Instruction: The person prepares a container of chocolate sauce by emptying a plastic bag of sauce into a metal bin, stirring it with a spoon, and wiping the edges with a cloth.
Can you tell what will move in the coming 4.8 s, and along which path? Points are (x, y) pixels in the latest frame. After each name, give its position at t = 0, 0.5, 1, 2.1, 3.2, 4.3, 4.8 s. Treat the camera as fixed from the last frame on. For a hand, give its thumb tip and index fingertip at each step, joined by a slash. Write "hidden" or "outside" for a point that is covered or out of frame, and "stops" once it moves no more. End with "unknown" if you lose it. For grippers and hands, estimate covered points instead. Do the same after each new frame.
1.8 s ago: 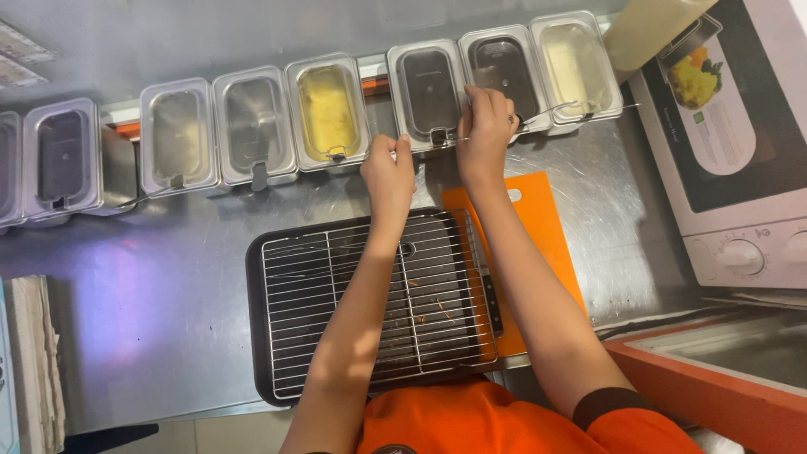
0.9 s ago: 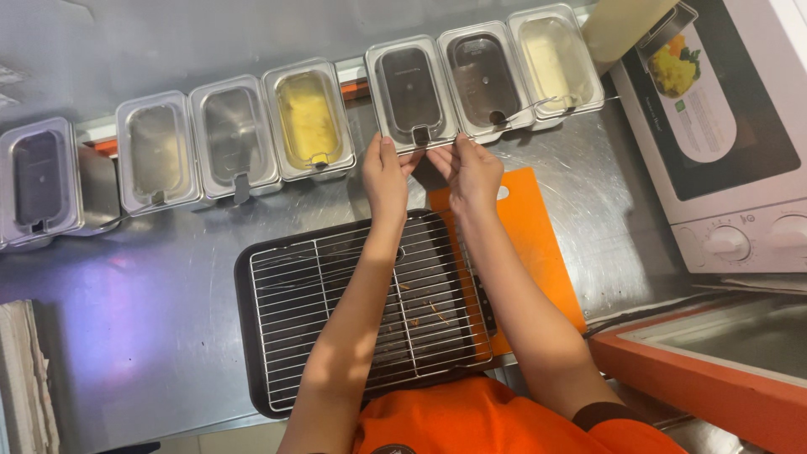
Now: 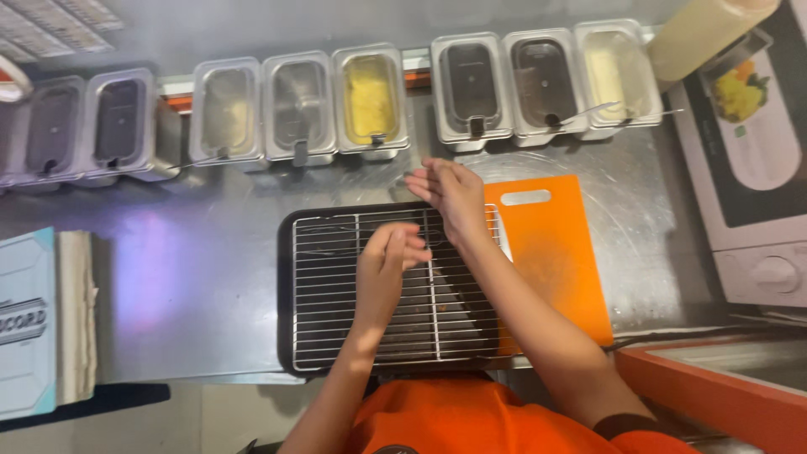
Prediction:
empty metal bin: (299, 110) (299, 110) (299, 110) (335, 270) outside outside outside
clear plastic lid: (299, 102) (299, 102) (299, 102) (335, 266) outside outside outside
metal spreading spatula: (300, 148) (300, 148) (300, 148) (357, 351) outside outside outside
small crumpled white tissue: hidden hidden hidden (111, 266) (117, 241) hidden (250, 433)
left hand: (397, 230)/(416, 227) (286, 246)/(297, 236) (286, 182)/(278, 152) (113, 273)/(105, 259) (114, 241)/(115, 239) (246, 245)/(252, 243) (241, 409)/(245, 410)
right hand: (441, 161)/(427, 161) (402, 127)/(392, 130) (329, 147)/(326, 155) (379, 345)/(395, 306) outside outside outside

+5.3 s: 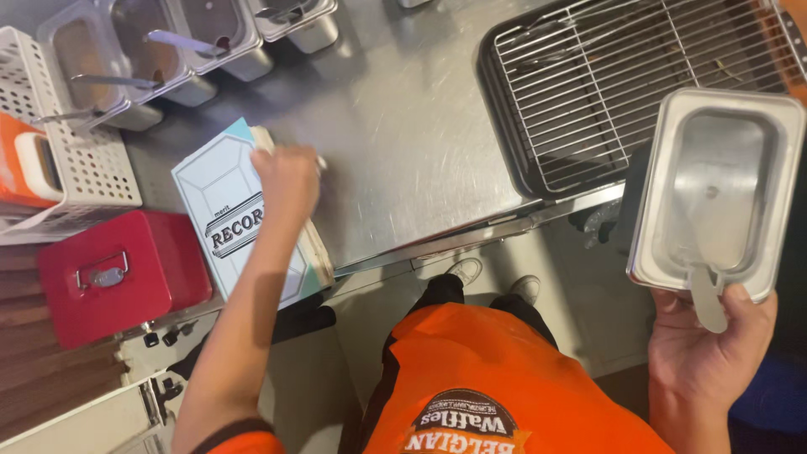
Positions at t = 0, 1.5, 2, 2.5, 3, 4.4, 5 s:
empty metal bin: (716, 195) (682, 233) outside outside outside outside outside
clear plastic lid: (718, 192) (683, 228) outside outside outside outside outside
metal spreading spatula: (701, 282) (661, 322) outside outside outside outside outside
small crumpled white tissue: (320, 164) (519, 224) (747, 336) hidden hidden outside outside
left hand: (309, 168)/(311, 173) (517, 224)/(535, 213) (748, 327)/(771, 339) outside outside outside outside
right hand: (738, 296)/(730, 261) (693, 330)/(698, 301) outside outside outside outside outside

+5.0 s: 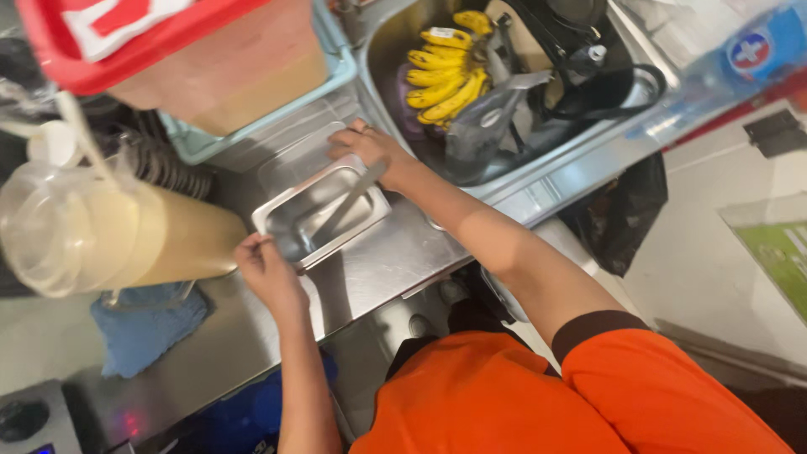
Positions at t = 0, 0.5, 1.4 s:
empty metal bin: (322, 212) (347, 203) (347, 203)
metal spreading spatula: (348, 204) (362, 186) (362, 186)
small crumpled white tissue: (382, 273) (478, 252) hidden
left hand: (266, 239)/(264, 239) (461, 263)/(466, 224) (557, 265)/(562, 247)
right hand: (353, 172)/(334, 156) (514, 233)/(490, 228) (671, 186)/(672, 182)

